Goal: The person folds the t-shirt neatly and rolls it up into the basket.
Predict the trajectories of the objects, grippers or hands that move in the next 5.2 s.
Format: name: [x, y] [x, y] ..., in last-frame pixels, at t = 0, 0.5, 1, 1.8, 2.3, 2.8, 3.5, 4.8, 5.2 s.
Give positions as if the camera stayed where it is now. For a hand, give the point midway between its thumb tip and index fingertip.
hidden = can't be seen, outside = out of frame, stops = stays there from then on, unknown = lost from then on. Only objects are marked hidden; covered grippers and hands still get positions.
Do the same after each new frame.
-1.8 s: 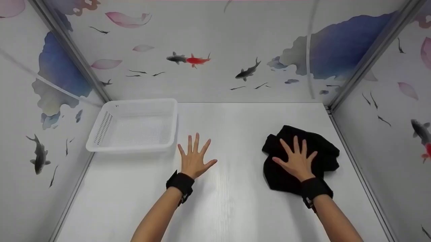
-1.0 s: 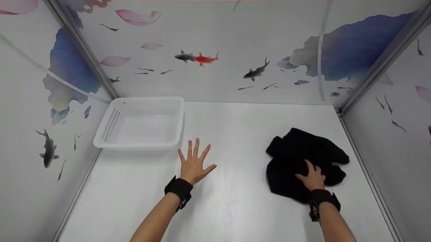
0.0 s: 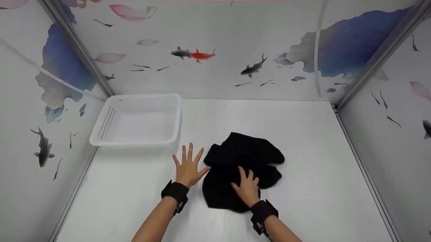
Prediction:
black t-shirt: [240, 168] [237, 170] [237, 170] [246, 162] [248, 168] [252, 168] [252, 172] [248, 178] [248, 177]
left hand: [210, 159] [206, 167] [209, 187] [187, 174] [195, 178] [202, 170] [176, 190] [150, 199] [162, 179]
right hand: [240, 174] [259, 167] [280, 174] [311, 175] [312, 187] [315, 184] [323, 183] [337, 195] [331, 179]

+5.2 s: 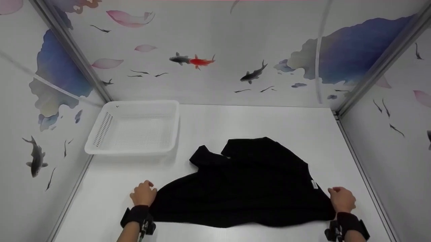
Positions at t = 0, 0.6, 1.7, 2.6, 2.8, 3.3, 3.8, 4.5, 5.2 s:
left hand: [159, 188] [194, 164] [188, 133] [200, 158] [197, 167] [191, 162] [187, 137] [195, 142] [194, 157]
right hand: [333, 189] [306, 162] [329, 150] [310, 161] [302, 169] [309, 170] [307, 142] [291, 143] [288, 160]

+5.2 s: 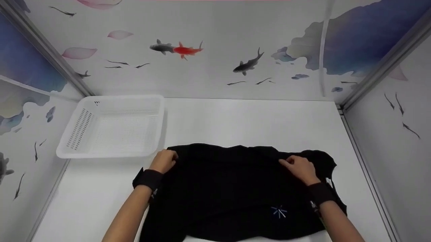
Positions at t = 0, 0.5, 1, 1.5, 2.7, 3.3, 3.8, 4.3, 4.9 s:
black t-shirt: [242, 192] [240, 192] [240, 191] [243, 178] [244, 181] [241, 177] [243, 179] [242, 182] [241, 182]
left hand: [180, 160] [176, 154] [171, 149] [185, 109] [193, 169] [192, 170] [177, 207] [156, 215] [149, 229]
right hand: [285, 162] [276, 148] [299, 151] [309, 110] [274, 148] [288, 162] [314, 213] [341, 227] [332, 217]

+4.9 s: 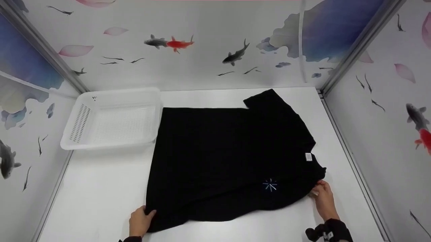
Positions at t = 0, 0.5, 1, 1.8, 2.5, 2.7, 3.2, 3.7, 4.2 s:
left hand: [155, 209] [153, 209] [161, 192] [192, 166] [159, 201] [154, 208] [155, 210] [157, 217] [152, 204]
right hand: [315, 184] [319, 186] [316, 180] [276, 157] [325, 190] [319, 192] [318, 191] [323, 196] [331, 198]

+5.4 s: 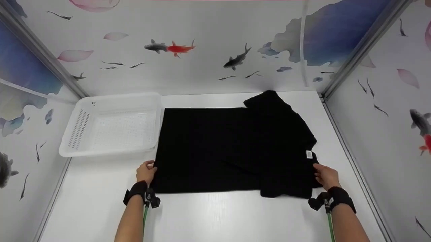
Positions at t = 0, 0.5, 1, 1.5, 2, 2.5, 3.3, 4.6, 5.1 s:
left hand: [159, 165] [161, 168] [206, 169] [263, 189] [268, 191] [268, 190] [266, 158] [158, 181] [159, 187]
right hand: [315, 166] [316, 167] [317, 189] [311, 195] [314, 189] [315, 188] [307, 145] [327, 181] [328, 184]

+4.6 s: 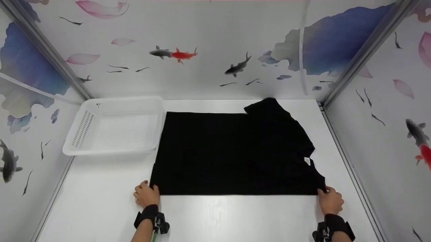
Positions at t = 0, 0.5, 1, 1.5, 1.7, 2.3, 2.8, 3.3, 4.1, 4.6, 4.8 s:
black t-shirt: [240, 153] [240, 155] [242, 168] [242, 171] [242, 171] [242, 171] [240, 171] [240, 173] [243, 173] [244, 172] [243, 177]
left hand: [156, 183] [157, 189] [155, 206] [153, 202] [158, 185] [176, 146] [177, 133] [172, 130] [173, 128] [173, 136] [170, 144]
right hand: [325, 188] [325, 192] [332, 207] [337, 200] [331, 183] [307, 147] [301, 135] [302, 132] [300, 135] [306, 133] [312, 140]

